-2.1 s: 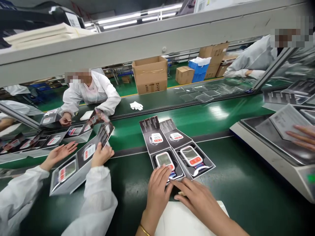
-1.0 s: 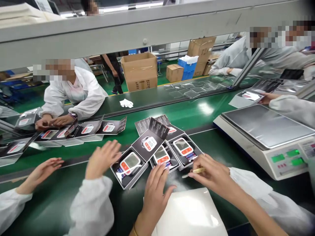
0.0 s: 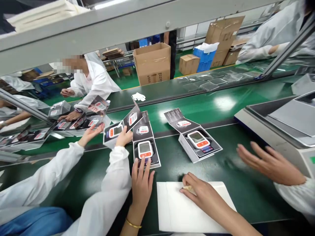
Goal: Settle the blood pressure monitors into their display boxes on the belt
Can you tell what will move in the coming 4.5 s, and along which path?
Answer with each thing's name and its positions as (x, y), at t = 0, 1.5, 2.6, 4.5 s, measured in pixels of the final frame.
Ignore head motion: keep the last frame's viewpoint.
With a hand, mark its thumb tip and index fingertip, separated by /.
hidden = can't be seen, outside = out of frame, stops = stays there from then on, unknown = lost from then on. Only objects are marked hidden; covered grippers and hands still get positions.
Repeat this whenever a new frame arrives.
small yellow-handled tool: (187, 188) (196, 165) hidden hidden
open blood pressure monitor box: (146, 152) (122, 123) (122, 123) hidden
open blood pressure monitor box: (199, 143) (173, 152) (149, 156) (149, 156)
left hand: (151, 174)/(153, 163) (178, 171)/(178, 155) (178, 205)/(181, 194) (185, 202)/(190, 184)
right hand: (183, 187)/(185, 187) (192, 164)/(198, 165) (182, 218)/(181, 214) unknown

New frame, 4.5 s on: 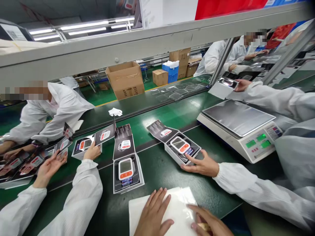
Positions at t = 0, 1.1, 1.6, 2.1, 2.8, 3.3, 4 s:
small yellow-handled tool: hidden (196, 156) (190, 178) (191, 202) (204, 158) (199, 177) (197, 214)
open blood pressure monitor box: (182, 147) (178, 147) (157, 155) (109, 143) (109, 143) (109, 143) hidden
open blood pressure monitor box: (224, 87) (224, 87) (224, 87) (224, 87) (184, 149) (165, 158) (137, 166)
left hand: (170, 218)/(171, 195) (190, 165)/(188, 155) (158, 171)/(162, 162) (145, 164)/(153, 158) (197, 166)/(195, 154) (168, 172)/(172, 162) (181, 213)/(185, 195)

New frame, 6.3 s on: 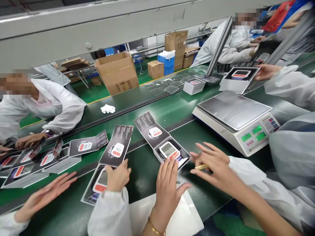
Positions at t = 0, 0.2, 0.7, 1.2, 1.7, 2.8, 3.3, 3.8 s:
small yellow-handled tool: (199, 168) (192, 162) (186, 176) (183, 181) (189, 193) (207, 165) (183, 157) (188, 205)
open blood pressure monitor box: (171, 153) (171, 153) (159, 157) (129, 172) (129, 172) (129, 172) hidden hidden
open blood pressure monitor box: (240, 77) (240, 77) (240, 77) (240, 77) (240, 77) (169, 147) (167, 147) (136, 162)
left hand: (189, 185)/(177, 164) (186, 169)/(180, 155) (163, 171)/(164, 160) (175, 205)/(174, 187) (176, 204)/(174, 187) (179, 163)/(177, 148) (175, 165)/(175, 151) (143, 171)/(147, 160)
right hand: (193, 173)/(198, 171) (187, 164)/(191, 163) (181, 177)/(176, 162) (180, 181)/(182, 184) (184, 202)/(187, 195) (198, 167)/(203, 169) (180, 159)/(183, 160) (186, 206)/(176, 190)

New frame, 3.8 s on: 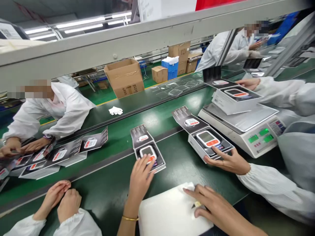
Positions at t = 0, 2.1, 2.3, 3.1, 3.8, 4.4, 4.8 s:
small yellow-handled tool: (196, 205) hidden (239, 224) (169, 171) (162, 193) (182, 200) (169, 159)
open blood pressure monitor box: (149, 157) (68, 156) (68, 156) hidden hidden hidden hidden
open blood pressure monitor box: (209, 142) (209, 142) (209, 142) (156, 159) (125, 174) (112, 176) (112, 176)
open blood pressure monitor box: (239, 98) (239, 98) (239, 98) (239, 98) (239, 98) (239, 98) (154, 153)
left hand: (152, 169)/(155, 159) (173, 217)/(177, 200) (171, 216)/(169, 195) (167, 182)/(159, 167) (124, 191)/(126, 179) (162, 209)/(160, 191) (161, 167)/(162, 158)

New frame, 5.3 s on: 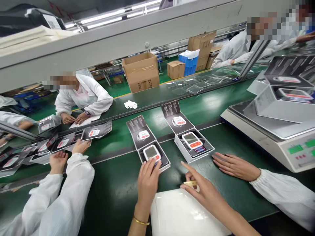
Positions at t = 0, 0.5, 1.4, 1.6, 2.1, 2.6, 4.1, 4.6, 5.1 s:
small yellow-handled tool: (190, 184) (196, 208) (202, 169) (219, 176) (212, 195) (222, 160) (221, 170) (203, 179) (210, 207)
open blood pressure monitor box: (154, 156) (132, 163) (132, 163) hidden hidden hidden hidden hidden hidden
open blood pressure monitor box: (194, 144) (194, 144) (185, 146) (165, 153) (143, 161) (143, 161) hidden hidden hidden
open blood pressure monitor box: (290, 102) (290, 102) (290, 102) (290, 102) (290, 102) (196, 147) (141, 159) (141, 159) hidden
open blood pressure monitor box: hidden hidden hidden hidden (287, 105) (287, 105) (197, 148) (192, 149) (156, 159)
left hand: (155, 170)/(159, 160) (174, 210)/(179, 194) (190, 159)/(192, 147) (166, 165)/(170, 155) (192, 202)/(200, 190) (209, 171)/(201, 152) (202, 182)/(196, 164) (190, 167)/(192, 157) (182, 202)/(188, 191)
right hand: (183, 184)/(181, 165) (194, 213)/(196, 211) (200, 168)/(195, 156) (210, 175)/(209, 169) (209, 197)/(211, 197) (213, 161)/(220, 163) (212, 171)/(219, 173) (199, 179)/(194, 167) (206, 209)/(208, 208)

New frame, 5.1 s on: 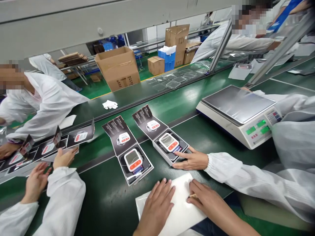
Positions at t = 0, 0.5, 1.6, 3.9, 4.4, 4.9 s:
small yellow-handled tool: (192, 195) (193, 190) (206, 153) hidden hidden (209, 175)
open blood pressure monitor box: (170, 144) (170, 144) (169, 144) (122, 161) stops
left hand: (167, 198)/(172, 186) (178, 198)/(177, 183) (180, 159)/(178, 145) (50, 165)/(53, 155) (32, 159)/(34, 148) (166, 178)/(163, 164)
right hand: (190, 198)/(191, 197) (191, 192)/(192, 189) (198, 153)/(204, 155) unknown

